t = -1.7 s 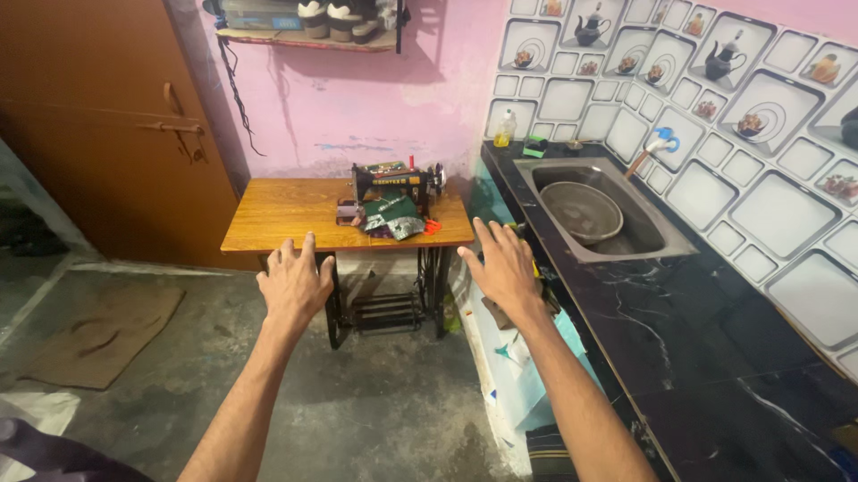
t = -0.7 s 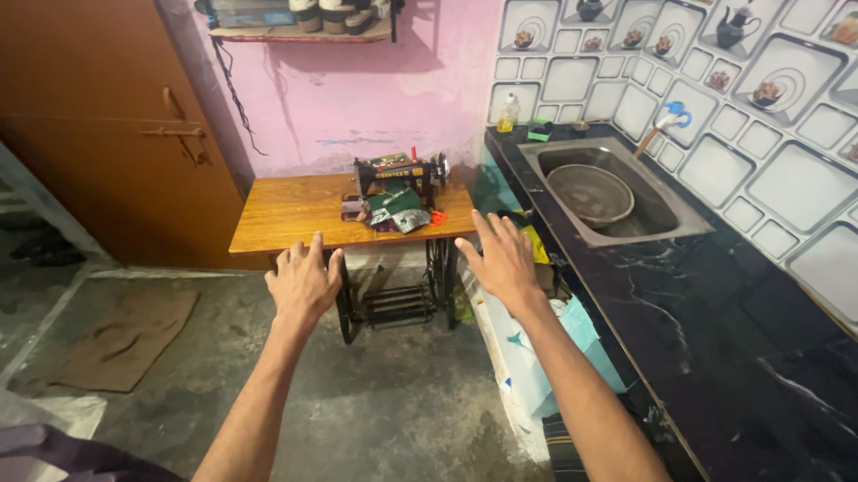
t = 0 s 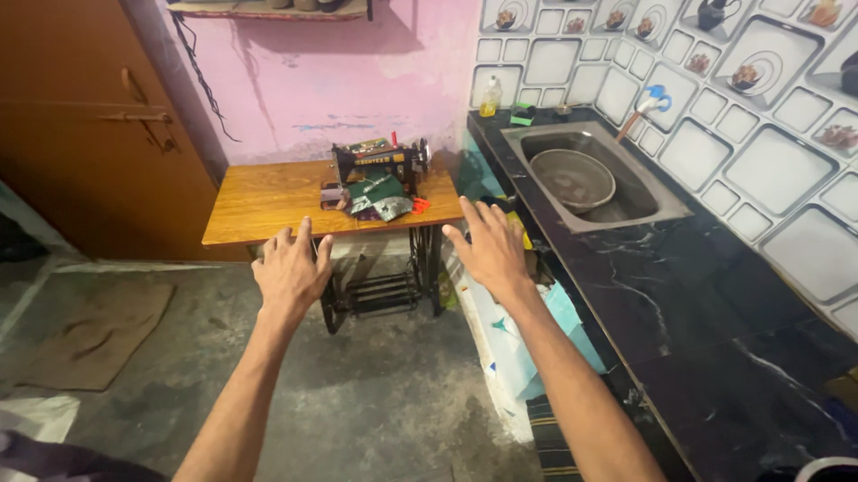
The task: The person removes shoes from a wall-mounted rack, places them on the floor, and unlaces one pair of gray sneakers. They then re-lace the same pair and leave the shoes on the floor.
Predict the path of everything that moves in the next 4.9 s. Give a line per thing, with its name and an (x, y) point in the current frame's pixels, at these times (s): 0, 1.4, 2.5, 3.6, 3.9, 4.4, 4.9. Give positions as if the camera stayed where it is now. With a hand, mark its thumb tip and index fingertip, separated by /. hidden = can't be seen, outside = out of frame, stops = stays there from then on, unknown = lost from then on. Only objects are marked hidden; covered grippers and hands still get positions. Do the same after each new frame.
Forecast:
black sneaker with white stripes (left shoe): (279, 4) (279, 4) (279, 4) (279, 4) (279, 4) outside outside
black sneaker with white stripes (right shoe): (306, 4) (306, 4) (306, 4) (306, 4) (306, 4) outside outside
left hand: (332, 241)/(308, 220) (243, 233)/(215, 203) (212, 130)/(187, 109) (213, 6)/outside outside outside outside
right hand: (450, 229)/(470, 197) (356, 226)/(376, 194) (304, 129)/(321, 104) (259, 4)/outside outside outside outside

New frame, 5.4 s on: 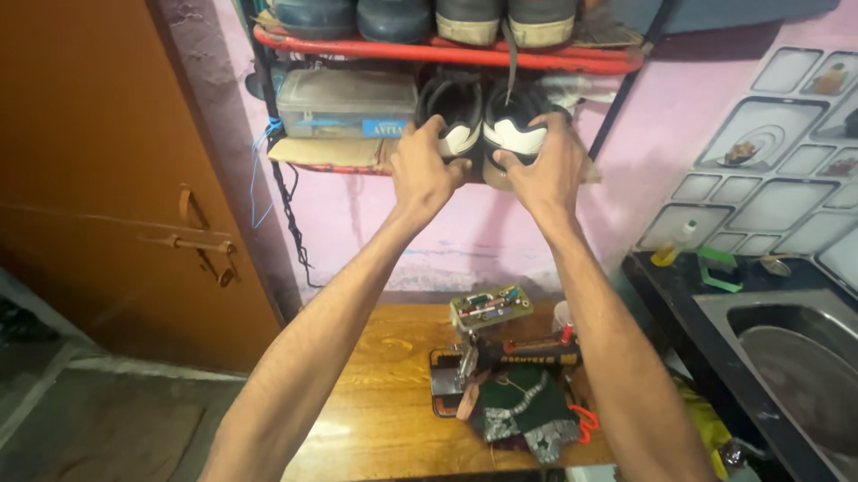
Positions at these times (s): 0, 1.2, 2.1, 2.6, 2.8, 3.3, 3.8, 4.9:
black sneaker with white stripes (left shoe): (450, 115) outside outside outside outside outside outside outside
black sneaker with white stripes (right shoe): (516, 120) outside outside outside outside outside outside outside
left hand: (464, 166)/(444, 131) outside outside outside outside outside outside outside
right hand: (495, 155)/(534, 124) outside outside outside outside outside outside outside

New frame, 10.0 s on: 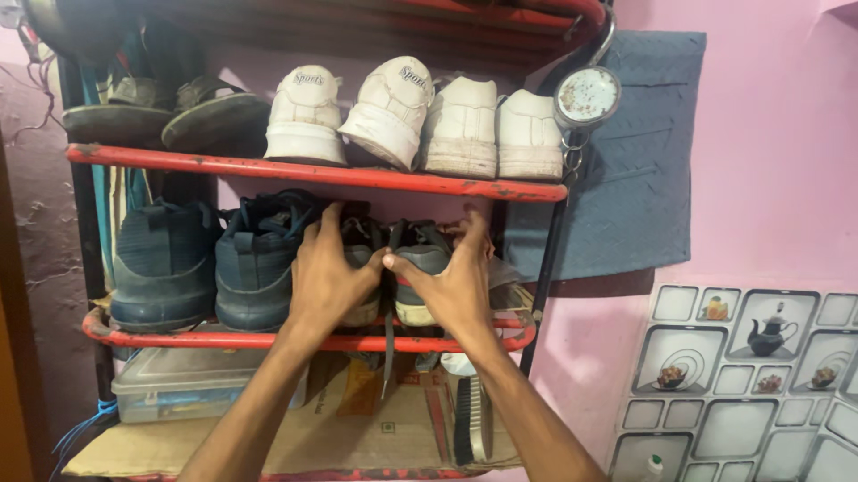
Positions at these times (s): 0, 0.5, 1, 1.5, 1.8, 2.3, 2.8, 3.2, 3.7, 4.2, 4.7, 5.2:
gray sneaker with red accents (left shoe): (359, 268) (365, 265) (369, 265) (369, 281) (356, 303) outside hidden hidden hidden hidden hidden hidden
gray sneaker with red accents (right shoe): (420, 272) (425, 267) (431, 267) (459, 280) (485, 308) outside hidden hidden hidden hidden hidden hidden
left hand: (383, 254)/(334, 201) (381, 262)/(342, 204) (400, 311)/(339, 241) (394, 333)/(336, 289) (403, 398)/(328, 351) unknown
right hand: (389, 261)/(471, 205) (400, 259)/(432, 253) (397, 293)/(446, 248) (421, 314)/(469, 271) (469, 379)/(522, 321) unknown

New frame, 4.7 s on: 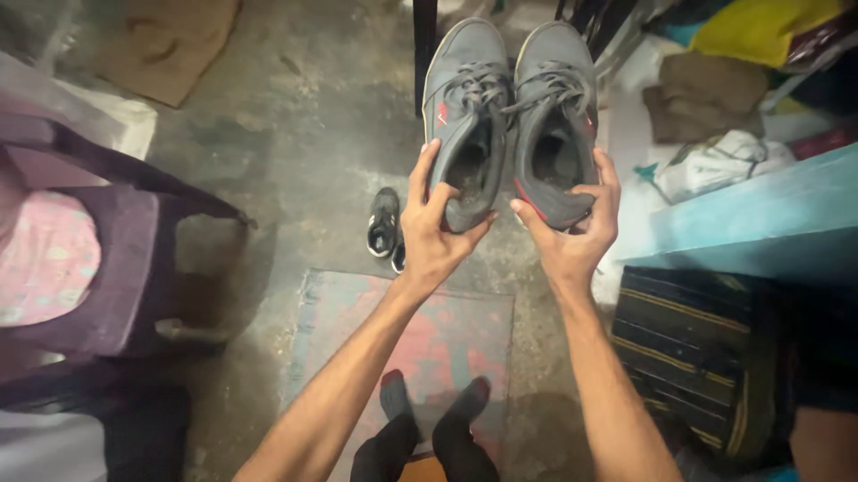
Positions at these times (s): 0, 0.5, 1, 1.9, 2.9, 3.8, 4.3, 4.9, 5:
gray sneaker with red accents (left shoe): (466, 123) (452, 209) (452, 231) (447, 232) (445, 271) hidden hidden hidden hidden
gray sneaker with red accents (right shoe): (555, 123) (493, 206) (483, 228) (472, 225) (469, 264) hidden hidden hidden hidden
left hand: (494, 215)/(458, 199) (470, 252)/(451, 245) (465, 263)/(451, 259) (458, 269)/(447, 263) (444, 248)/(402, 211) unknown
right hand: (514, 204)/(568, 195) (477, 244)/(500, 240) (470, 254)/(488, 252) (463, 257)/(476, 255) (487, 238)/(509, 205) unknown

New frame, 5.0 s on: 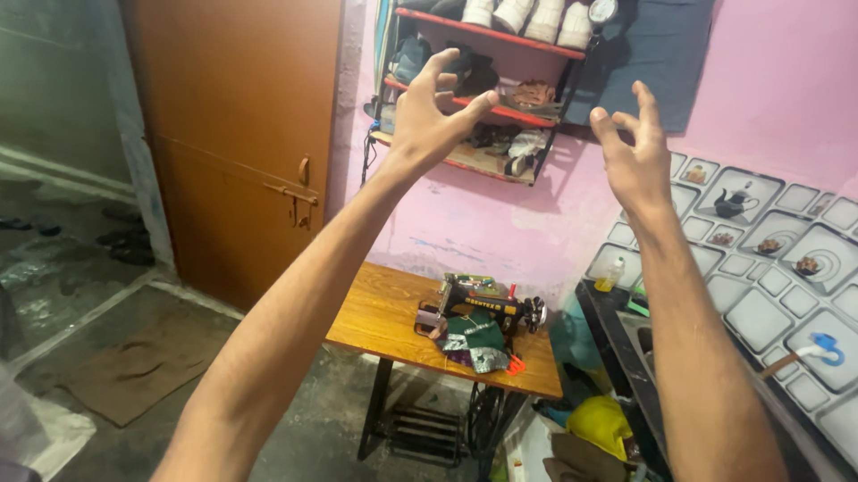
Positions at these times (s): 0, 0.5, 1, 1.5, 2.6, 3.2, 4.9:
left hand: (493, 101)/(452, 49) (508, 72)/(479, 27) (549, 47)/(528, 13) (565, 25)/outside (565, 35)/(564, 15) (573, 35)/(563, 9) unknown
right hand: (597, 115)/(641, 86) (577, 82)/(621, 60) (578, 43)/(618, 12) (578, 32)/(600, 4) (578, 35)/(601, 5) (584, 35)/(606, 10) (595, 23)/(612, 11)

